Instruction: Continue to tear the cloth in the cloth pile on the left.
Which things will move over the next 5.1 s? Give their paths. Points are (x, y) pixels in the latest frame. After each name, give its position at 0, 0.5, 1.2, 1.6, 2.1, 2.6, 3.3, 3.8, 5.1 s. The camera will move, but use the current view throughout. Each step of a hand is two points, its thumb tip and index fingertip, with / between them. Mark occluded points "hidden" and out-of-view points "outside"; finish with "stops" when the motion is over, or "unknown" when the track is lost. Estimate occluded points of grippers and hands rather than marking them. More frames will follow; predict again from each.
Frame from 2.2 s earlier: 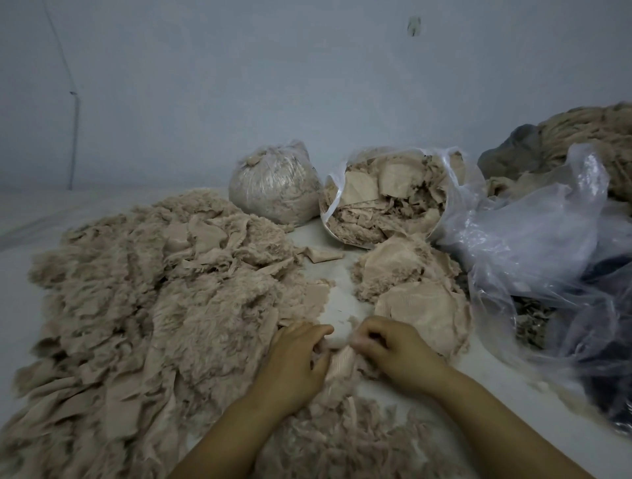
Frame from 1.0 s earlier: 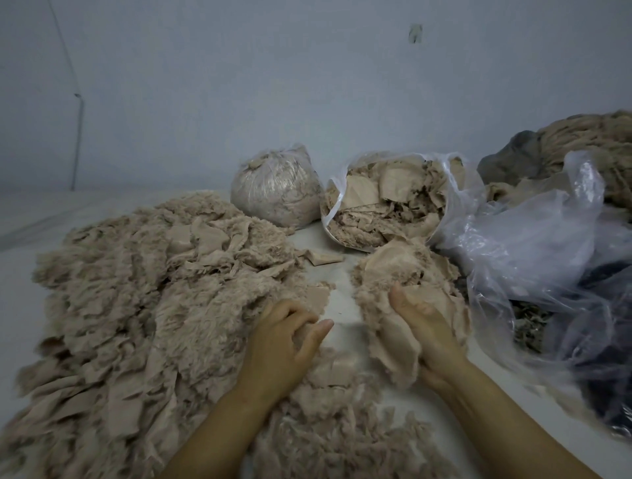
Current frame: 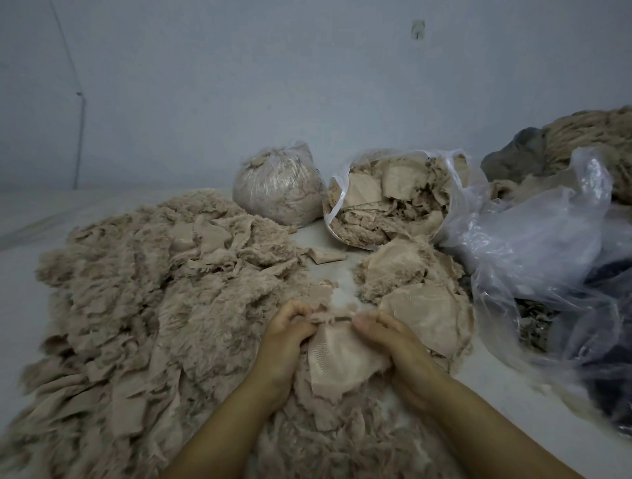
beige cloth scrap: (341, 356) (346, 372) (349, 388) (359, 363) (361, 349) (351, 344) (362, 322) (402, 287) (410, 287)
left hand: (314, 325)/(317, 321) (315, 302)/(331, 309) (334, 319)/(340, 334) (287, 293)/(291, 323) (339, 316)/(344, 338) (299, 295)/(307, 317) (357, 346)/(360, 357) (333, 329)/(333, 326) (339, 333)/(337, 331)
right hand: (347, 324)/(349, 329) (337, 329)/(355, 350) (331, 335)/(344, 353) (362, 305)/(356, 328) (375, 300)/(368, 317) (364, 301)/(360, 313) (383, 288)/(391, 282) (419, 267)/(420, 271) (366, 306)/(367, 318)

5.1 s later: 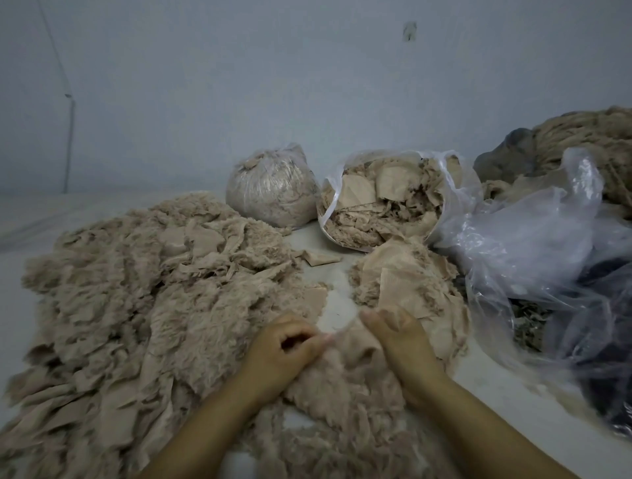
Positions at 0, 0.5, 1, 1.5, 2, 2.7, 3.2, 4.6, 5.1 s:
beige cloth scrap: (346, 365) (338, 392) (346, 348) (365, 347) (372, 329) (412, 307) stops
beige cloth scrap: hidden hidden hidden hidden hidden (316, 384) (326, 336) (328, 383) (332, 362)
left hand: (334, 337)/(331, 335) (352, 346)/(357, 350) (338, 330)/(340, 336) (299, 307)/(303, 335) (313, 324)/(312, 343) (314, 338)/(324, 332) (301, 314)/(321, 329) (337, 338)/(329, 337) (321, 345)/(312, 340)
right hand: (360, 309)/(362, 321) (315, 378)/(314, 371) (353, 315)/(350, 313) (368, 303)/(364, 311) (386, 295)/(389, 288) (313, 379)/(327, 376) (353, 332)/(359, 329) (338, 325)/(337, 348) (340, 331)/(336, 327)

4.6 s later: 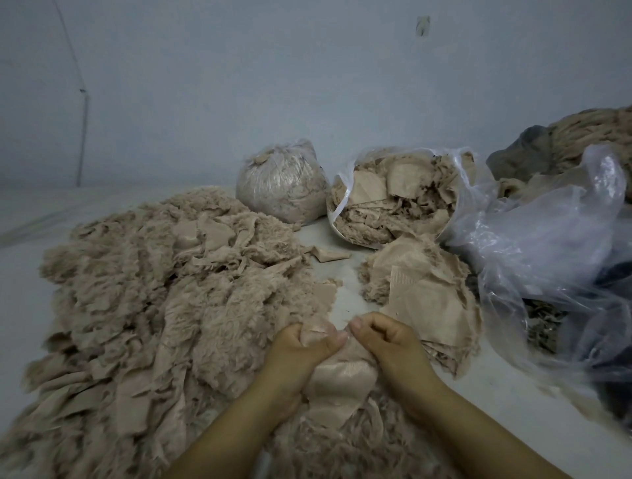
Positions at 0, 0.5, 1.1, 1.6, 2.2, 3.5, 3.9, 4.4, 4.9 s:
beige cloth scrap: (339, 377) (343, 356) (342, 378) (339, 384) (357, 368) (371, 350) (405, 300) (408, 309) (437, 305)
left hand: (349, 333)/(340, 332) (332, 340)/(324, 335) (344, 316)/(347, 331) (329, 311)/(330, 333) (282, 291)/(292, 311) (324, 315)/(308, 345) (337, 342)/(342, 350) (303, 329)/(325, 323) (307, 319)/(313, 305)
right hand: (350, 320)/(349, 343) (352, 327)/(347, 322) (333, 340)/(336, 328) (329, 343)/(330, 355) (365, 309)/(368, 325) (384, 306)/(381, 324) (427, 263)/(415, 275) (422, 300)/(412, 291) (341, 320)/(340, 331)

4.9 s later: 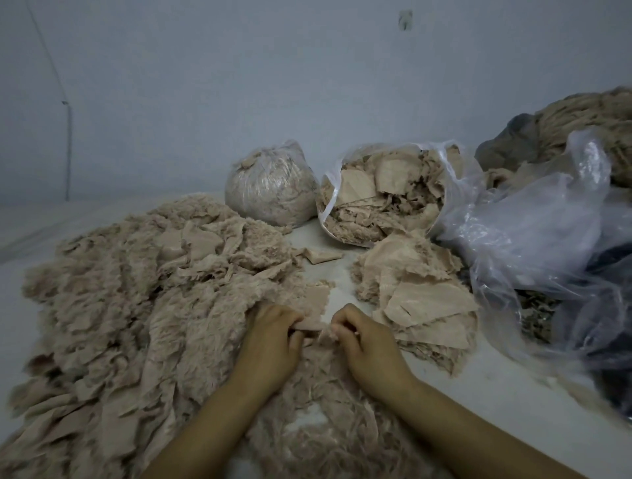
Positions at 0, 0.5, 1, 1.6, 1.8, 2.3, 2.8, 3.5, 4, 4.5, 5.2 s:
beige cloth scrap: (311, 325) (307, 326) (310, 329) (314, 386) (311, 370) (331, 369) (349, 345) (335, 362) (316, 344) (309, 345) (277, 308)
beige cloth scrap: hidden hidden hidden (295, 452) (290, 438) (298, 418) (308, 403) (316, 421) stops
left hand: (300, 323)/(305, 308) (277, 317)/(288, 316) (311, 315)/(314, 311) (319, 322)/(333, 327) (297, 307)/(309, 322) (288, 299)/(302, 330) (325, 337)/(334, 343) (320, 328)/(323, 317) (303, 309)/(313, 314) (313, 317)/(318, 325) (268, 292)/(274, 307)
right hand: (332, 322)/(332, 333) (326, 330)/(328, 342) (339, 319)/(342, 332) (319, 341)/(317, 343) (323, 335)/(323, 346) (335, 315)/(341, 335) (367, 304)/(368, 319) (324, 317)/(328, 333) (358, 292)/(360, 312) (315, 334)/(327, 348) (306, 380)/(312, 384)

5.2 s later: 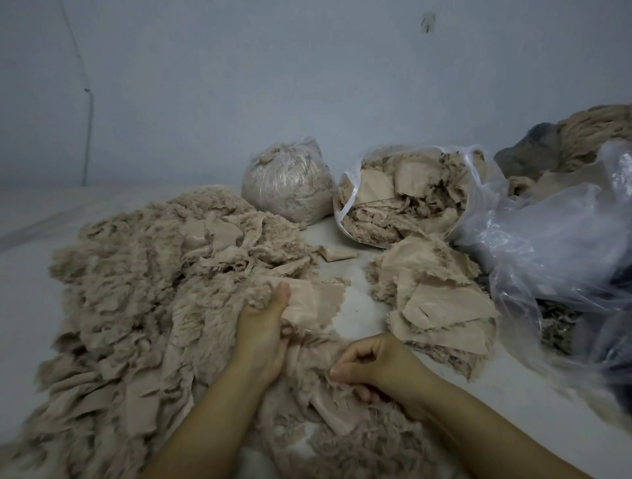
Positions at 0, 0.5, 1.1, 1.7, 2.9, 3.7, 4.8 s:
beige cloth scrap: (301, 301) (329, 320) (367, 322) (374, 319) (363, 325) (437, 285) (437, 285)
beige cloth scrap: (337, 408) (337, 408) (337, 408) (337, 408) (337, 408) (325, 375) (332, 362)
left hand: (289, 285)/(295, 301) (330, 303)/(338, 311) (327, 317)/(336, 318) (339, 342)/(341, 327) (331, 308)/(333, 330) (330, 344)/(327, 342) (332, 308)/(331, 308)
right hand: (325, 375)/(331, 379) (343, 332)/(340, 346) (388, 292)/(383, 295) (404, 283)/(397, 287) (387, 288)/(379, 291) (328, 357)/(333, 347) (335, 341)/(350, 352)

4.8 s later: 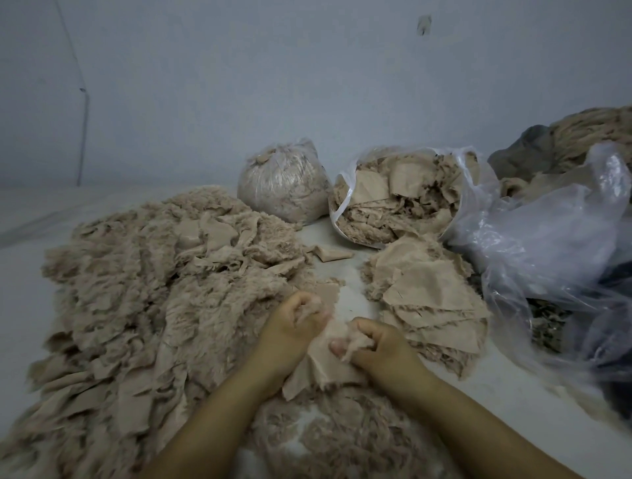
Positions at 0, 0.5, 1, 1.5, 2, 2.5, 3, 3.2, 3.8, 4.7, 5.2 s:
beige cloth scrap: (324, 360) (330, 362) (336, 374) (358, 341) (356, 333) (360, 341) (412, 272) (422, 272) stops
frayed beige cloth scrap: hidden hidden hidden hidden hidden hidden hidden hidden hidden (340, 349) (329, 358)
left hand: (325, 308)/(325, 308) (332, 303)/(331, 323) (320, 298)/(321, 324) (296, 282)/(304, 303) (304, 287)/(311, 309) (351, 320)/(354, 326) (337, 350)/(328, 326) (323, 330)/(324, 338) (312, 318)/(308, 330) (333, 379)/(335, 336) (296, 323)/(309, 332)
right hand: (328, 341)/(342, 352) (342, 317)/(336, 321) (330, 333)/(348, 346) (371, 298)/(363, 314) (384, 295)/(386, 318) (358, 305)/(352, 315) (421, 272)/(442, 249) (363, 311)/(364, 287) (406, 283)/(419, 260) (366, 294)/(366, 312) (358, 307)/(366, 305)

